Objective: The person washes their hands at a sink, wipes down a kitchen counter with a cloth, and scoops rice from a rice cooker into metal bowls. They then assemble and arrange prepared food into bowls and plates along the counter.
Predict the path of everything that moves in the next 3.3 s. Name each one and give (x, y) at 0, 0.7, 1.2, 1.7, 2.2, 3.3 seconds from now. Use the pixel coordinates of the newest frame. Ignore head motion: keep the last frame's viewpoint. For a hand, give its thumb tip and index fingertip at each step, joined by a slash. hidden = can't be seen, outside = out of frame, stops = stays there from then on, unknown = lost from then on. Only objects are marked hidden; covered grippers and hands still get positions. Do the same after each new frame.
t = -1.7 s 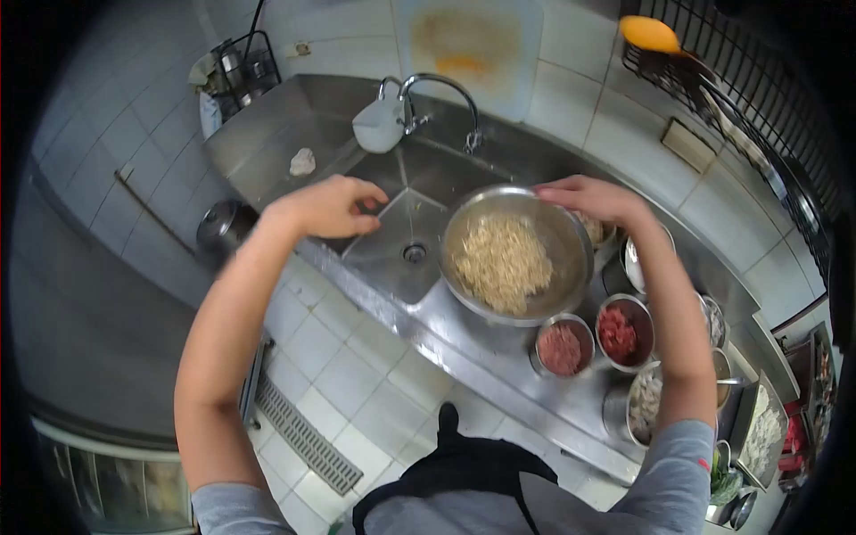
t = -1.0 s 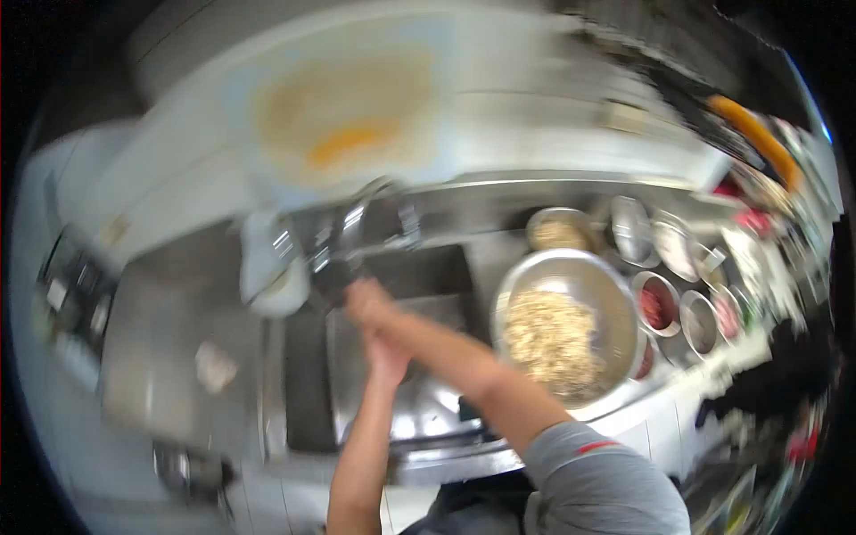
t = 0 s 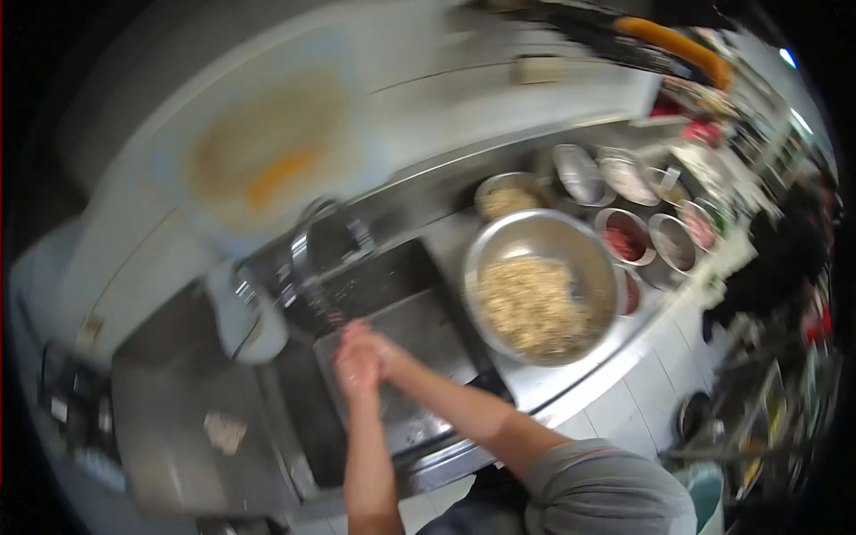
left hand: (352, 345)/(350, 325) (364, 316)/(360, 325) (384, 403)/(385, 405) (389, 384)/(370, 381) (544, 238)/(520, 224) (729, 202)/(729, 213)
right hand: (352, 338)/(348, 329) (365, 256)/(371, 255) (359, 301)/(364, 298) (672, 378)/(664, 366) (740, 286)/(728, 274) (800, 149)/(792, 149)

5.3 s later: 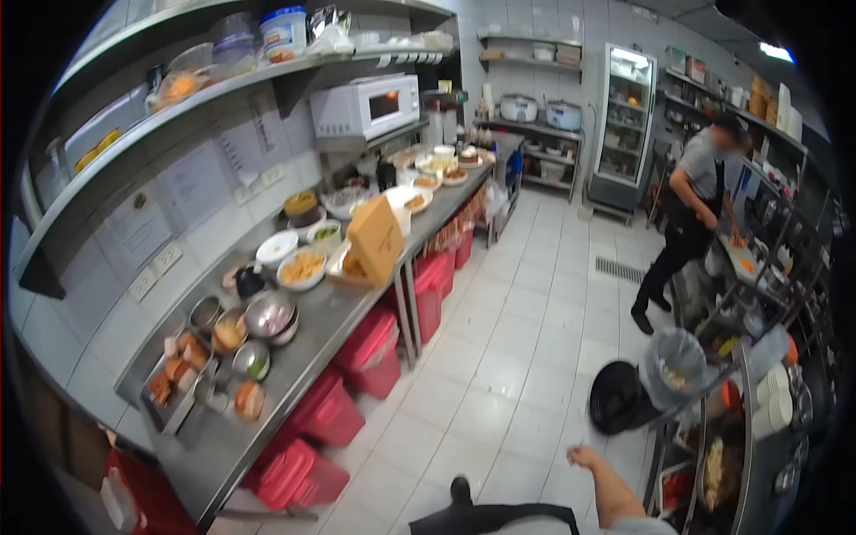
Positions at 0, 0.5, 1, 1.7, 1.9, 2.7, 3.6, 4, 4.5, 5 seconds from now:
beige wiping cloth: hidden (485, 155) (485, 155) (485, 155) (485, 155) (482, 155) (504, 139) (487, 148) (497, 140) (500, 153)

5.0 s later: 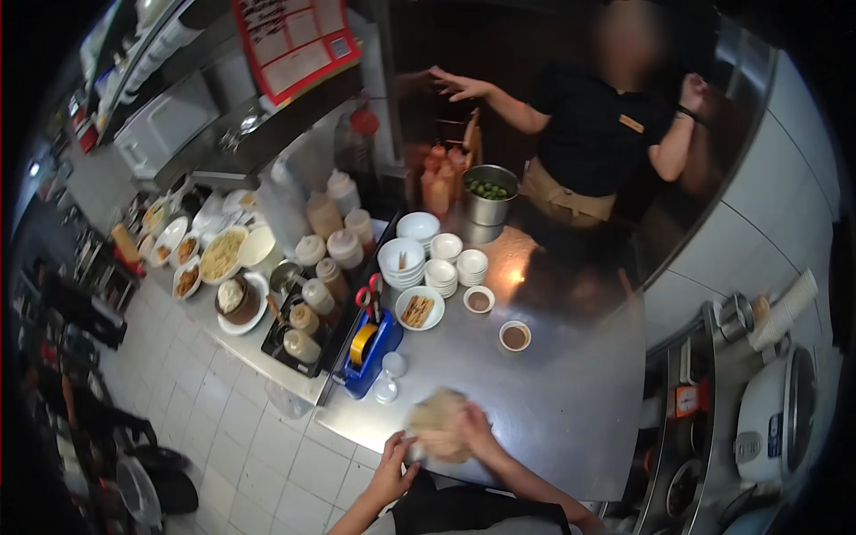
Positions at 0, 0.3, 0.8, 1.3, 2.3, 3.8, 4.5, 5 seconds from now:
beige wiping cloth: (443, 424) (419, 419) (426, 415) stops
left hand: (420, 465)/(416, 439) (422, 442)/(417, 416) (483, 487)/(485, 469) (515, 529)/(509, 534) outside (100, 477)/(99, 474) (67, 454)/(65, 455) unknown
right hand: (458, 414)/(463, 403) (469, 424)/(468, 421) (583, 467)/(588, 477) (645, 514)/(637, 482) (339, 500)/(342, 496) (179, 429)/(182, 428) (186, 489)/(191, 490) unknown

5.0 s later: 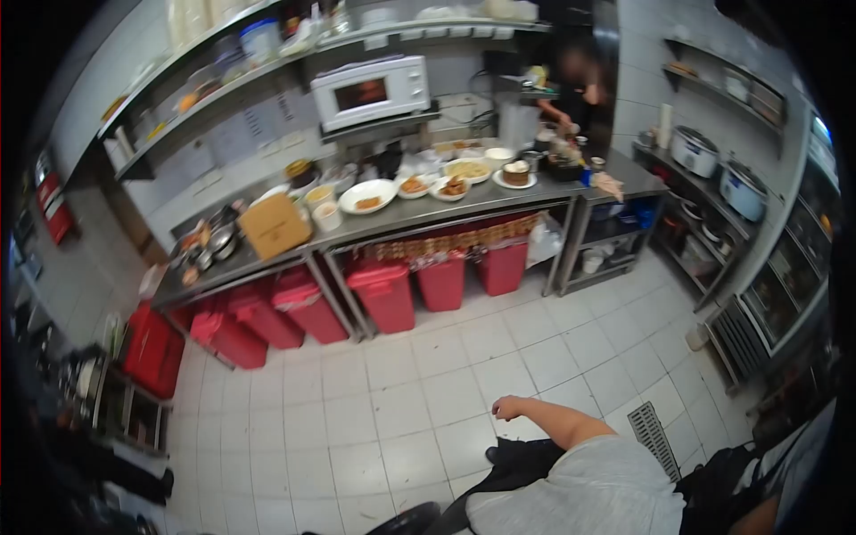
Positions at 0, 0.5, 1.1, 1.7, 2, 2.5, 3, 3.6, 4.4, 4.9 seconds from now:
white paper bowl: hidden (441, 384) (601, 244) (643, 192) (654, 187) (678, 179) (709, 182) stops

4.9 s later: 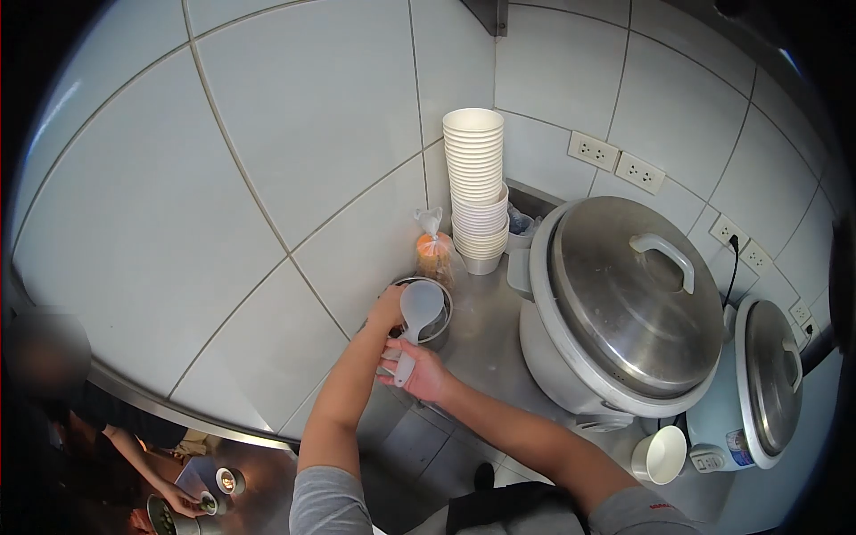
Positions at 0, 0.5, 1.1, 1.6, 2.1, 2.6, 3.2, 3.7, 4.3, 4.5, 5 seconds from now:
white plastic rice paddle: (417, 318) (480, 303) (436, 315) (790, 319) (816, 255) (662, 171) (789, 300) (783, 331) (774, 367) (765, 396) (772, 441)
small metal bowl: hidden (423, 299) (419, 298) (410, 347) (430, 366) (388, 405) (557, 459) (709, 449) (745, 416) (773, 396) (786, 391)
steel lid of the blue rice cooker: (773, 376) (773, 376) (773, 376) (769, 374) (780, 320) (651, 260) stops
left hand: (410, 304)/(410, 296) (405, 293)/(411, 282) (407, 286)/(410, 272) (395, 355)/(405, 342) (408, 370)/(430, 361) (368, 409)/(388, 401) (559, 475)/(544, 452) (714, 445)/(705, 430) (749, 405)/(741, 402) (777, 388)/(770, 387) (788, 391)/(783, 378)
right hand: (402, 337)/(383, 340) (465, 326)/(455, 336) (455, 363)/(452, 363) (801, 343)/(803, 336) (813, 290)/(810, 282) (672, 205)/(671, 209) (794, 316)/(790, 316) (774, 342)/(774, 341) (768, 377)/(769, 376) (768, 398)/(768, 398) (776, 440)/(777, 441)

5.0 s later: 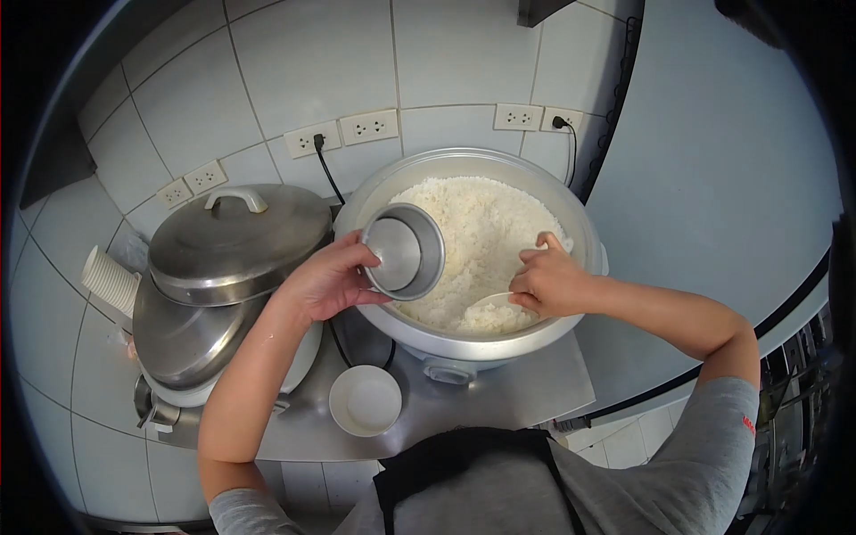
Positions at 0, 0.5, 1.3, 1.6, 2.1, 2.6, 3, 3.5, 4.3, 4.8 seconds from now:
white plastic rice paddle: (506, 308) (449, 216) (451, 240) (475, 283) (526, 310) (446, 213) (439, 168) (461, 219) (499, 224) (459, 204)
small metal bowl: (401, 251) (435, 233) (383, 212) (402, 232) (438, 250) (437, 229) (371, 202) (373, 205) (425, 239) (437, 224)
left hand: (379, 257)/(389, 238) (416, 232)/(426, 230) (354, 215)/(371, 211) (374, 234)/(389, 228) (415, 253)/(425, 248) (422, 226)/(428, 224) (350, 207)/(363, 203) (346, 213)/(364, 210) (411, 243)/(411, 236) (416, 233)/(423, 225)
right hand: (518, 300)/(529, 299) (493, 213)/(492, 213) (472, 236)/(476, 234) (498, 272)/(501, 270) (544, 302)/(555, 296) (495, 226)/(486, 209) (477, 186)/(464, 184) (445, 249)/(448, 249) (528, 233)/(525, 232) (498, 230)/(470, 207)

